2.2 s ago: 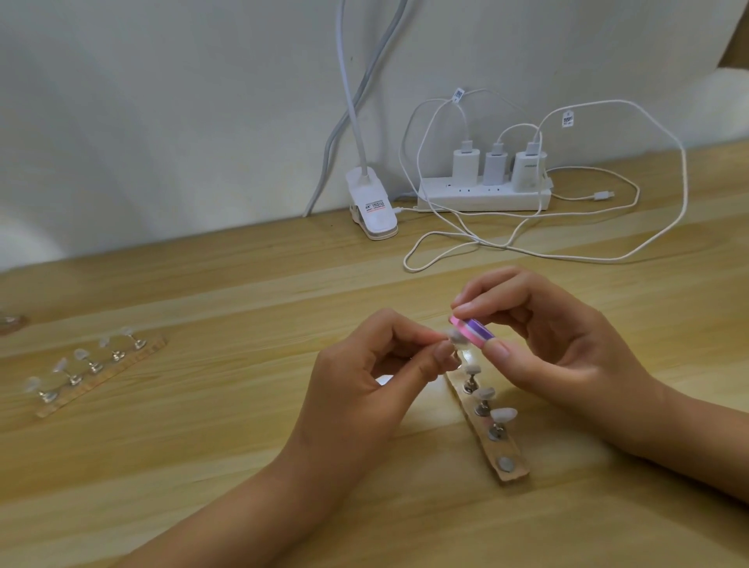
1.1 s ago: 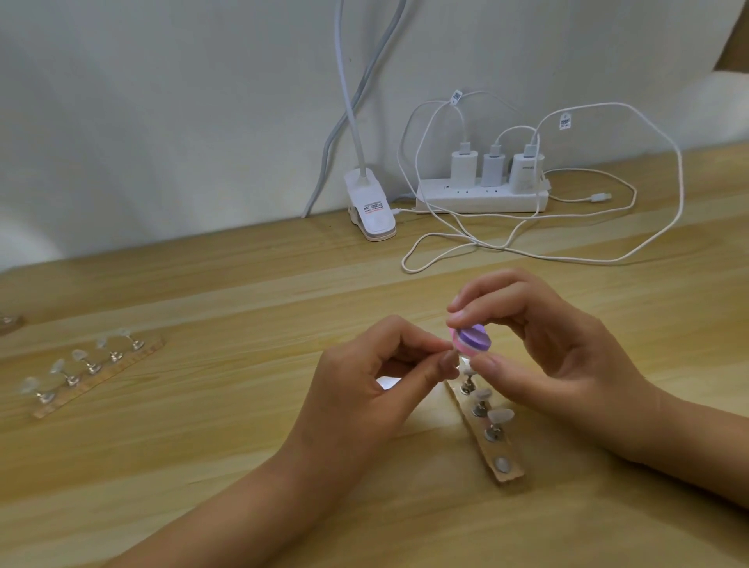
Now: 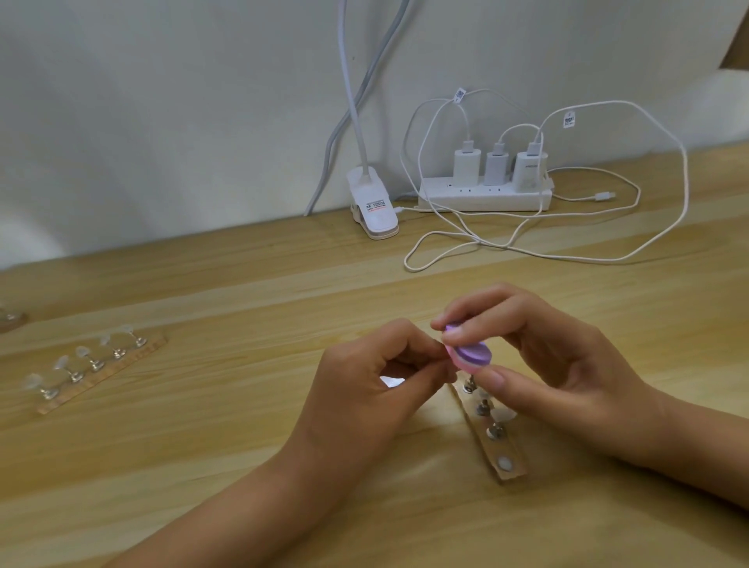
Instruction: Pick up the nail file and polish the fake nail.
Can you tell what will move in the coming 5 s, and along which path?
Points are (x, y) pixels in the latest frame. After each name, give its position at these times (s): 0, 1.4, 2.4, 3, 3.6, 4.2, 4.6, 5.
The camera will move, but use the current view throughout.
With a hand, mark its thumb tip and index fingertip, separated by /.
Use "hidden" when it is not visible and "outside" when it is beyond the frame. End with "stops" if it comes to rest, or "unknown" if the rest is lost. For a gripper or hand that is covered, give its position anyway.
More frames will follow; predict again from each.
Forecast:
purple and pink nail buffer: (467, 350) (469, 326) (474, 336) (480, 308) (471, 329) (471, 323) (464, 349) (468, 339)
left hand: (457, 360)/(458, 360) (456, 350)/(444, 345) (446, 346)/(429, 340) (446, 345)/(446, 338) (450, 350)/(452, 340) (457, 353)/(459, 349) stops
right hand: (471, 354)/(448, 331) (468, 341)/(456, 319) (471, 336)/(456, 316) (485, 329)/(483, 293) (477, 345)/(466, 309) (473, 344)/(473, 315) (464, 362)/(454, 334) (462, 358)/(433, 321)

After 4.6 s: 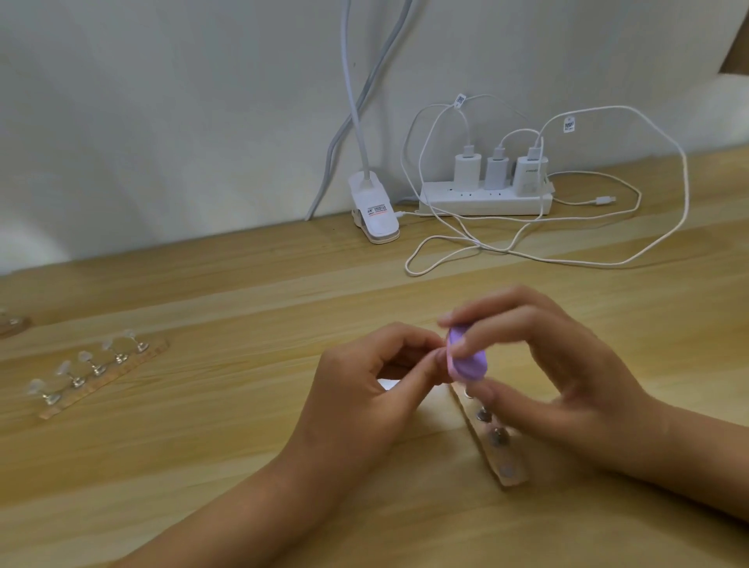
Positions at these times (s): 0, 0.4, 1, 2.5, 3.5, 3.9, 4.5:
purple and pink nail buffer: (466, 355) (469, 344) (462, 349) (470, 328) stops
right hand: (466, 367)/(455, 340) (464, 363)/(435, 326) (460, 358)/(433, 314) (477, 337)/(446, 301) (483, 330)/(439, 310) (470, 344)/(441, 310) (478, 340)/(444, 311)

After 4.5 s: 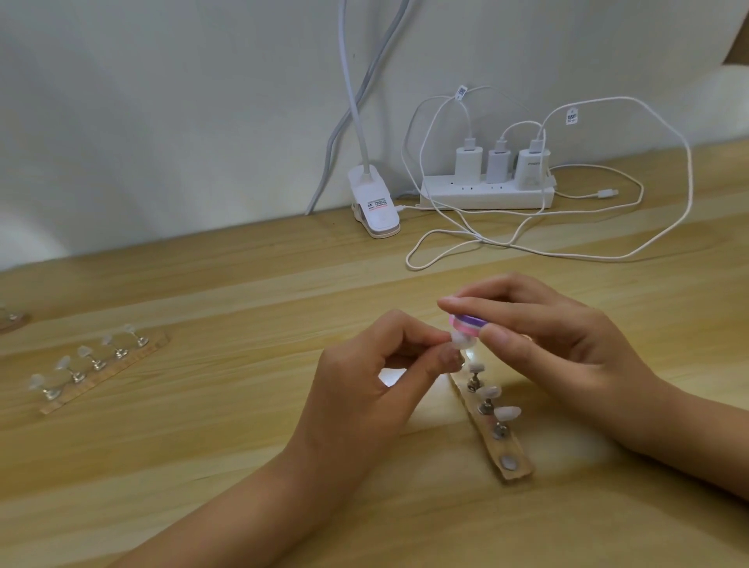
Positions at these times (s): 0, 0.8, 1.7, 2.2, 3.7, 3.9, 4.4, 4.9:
purple and pink nail buffer: (469, 324) (473, 326) (473, 314) (468, 307) (465, 326) (479, 307) (479, 297) (481, 288)
frosted fake nail on metal peg: (461, 338) (462, 339) (453, 329) (453, 329) (443, 326) (413, 300) (425, 306) (439, 319)
left hand: (459, 347)/(455, 341) (457, 343)/(457, 336) (446, 339)/(443, 337) (451, 342)/(445, 343) (442, 333)/(453, 329) (411, 315)/(426, 306) (433, 323)/(431, 310) (444, 338)/(442, 326)
right hand: (480, 334)/(446, 305) (476, 331)/(456, 311) (472, 319)/(453, 305) (475, 315)/(452, 298) (462, 351)/(457, 335) (478, 327)/(474, 301) (492, 309)/(464, 283) (497, 297)/(477, 269)

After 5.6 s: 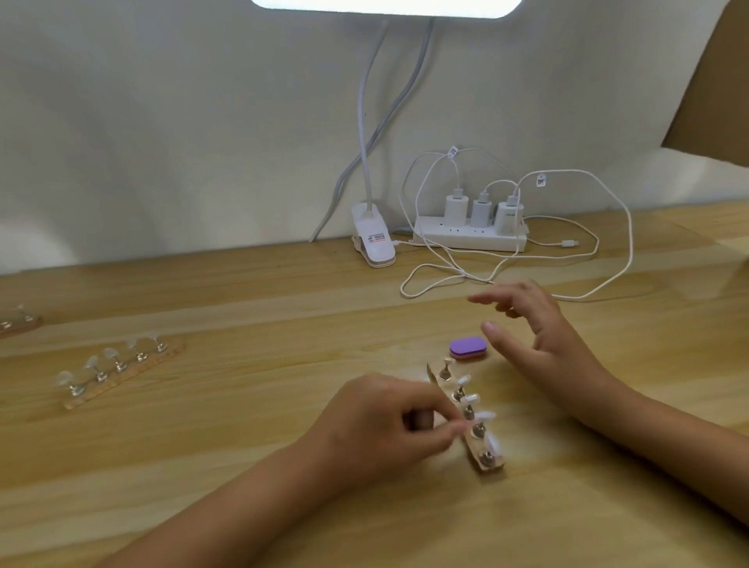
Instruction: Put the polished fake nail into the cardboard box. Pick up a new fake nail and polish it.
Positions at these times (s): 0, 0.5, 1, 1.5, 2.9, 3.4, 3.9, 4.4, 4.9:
purple and pink nail buffer: (467, 348) (467, 348) (467, 348) hidden hidden hidden hidden hidden (478, 323)
frosted fake nail on metal peg: (491, 447) (492, 447) (722, 331) hidden hidden hidden hidden hidden hidden
wooden strip with frosted fake nails: (466, 418) (464, 417) (668, 325) hidden hidden hidden hidden hidden hidden
wooden strip with clear fake nails: (124, 374) (124, 374) (124, 374) (124, 374) (124, 374) (218, 361) (301, 350) stops
wooden strip with clear fake nails: (13, 327) (13, 327) (13, 327) (13, 327) (13, 327) (13, 327) (13, 327) (114, 331) (251, 336)
clear fake nail on metal peg: (157, 340) (157, 340) (157, 340) (157, 340) (157, 340) (248, 331) (329, 323) stops
left hand: (465, 425)/(461, 425) (360, 306)/(382, 323) (353, 313)/(373, 335) unknown
right hand: (479, 329)/(465, 303) (467, 480)/(495, 429) (698, 351)/(708, 348) unknown

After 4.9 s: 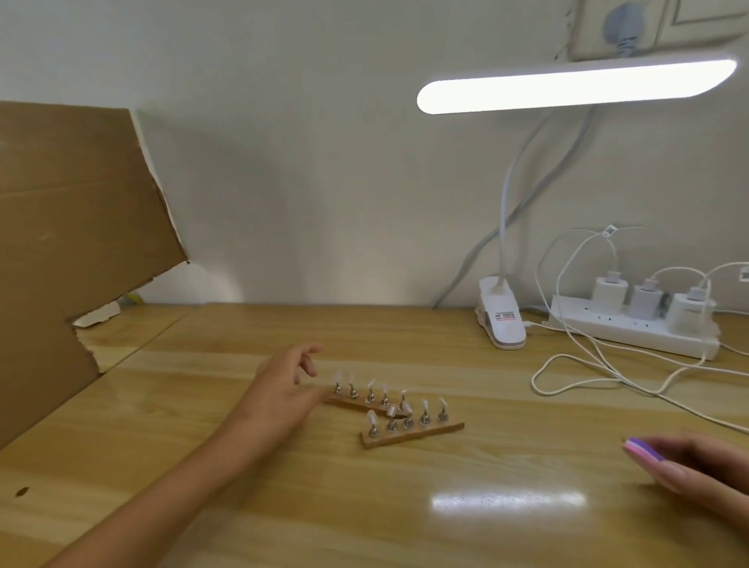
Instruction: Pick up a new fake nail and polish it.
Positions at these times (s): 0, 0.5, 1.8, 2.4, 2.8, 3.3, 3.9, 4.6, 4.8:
purple and pink nail buffer: (642, 451) (674, 438) (634, 431) (602, 425) (582, 467) (580, 478) (577, 471) stops
wooden strip with clear fake nails: (412, 431) (415, 438) outside outside stops
clear fake nail on metal peg: (444, 406) (446, 407) (604, 538) (571, 473) hidden hidden hidden hidden hidden
left hand: (326, 380)/(330, 347) (397, 470)/(374, 451) outside/(616, 538) (588, 487)/(573, 470) (571, 470)/(597, 485) (578, 482)/(602, 504) (579, 492)/(605, 508) (585, 487)/(609, 507) (585, 488)/(607, 511)
right hand: (652, 459)/(633, 434) (731, 468)/(625, 422) (660, 427)/(621, 409) (615, 441)/(595, 410) (596, 495)/(575, 427) (590, 509)/(569, 440) (588, 503)/(565, 439) (590, 491)/(567, 444) (582, 488)/(566, 443)

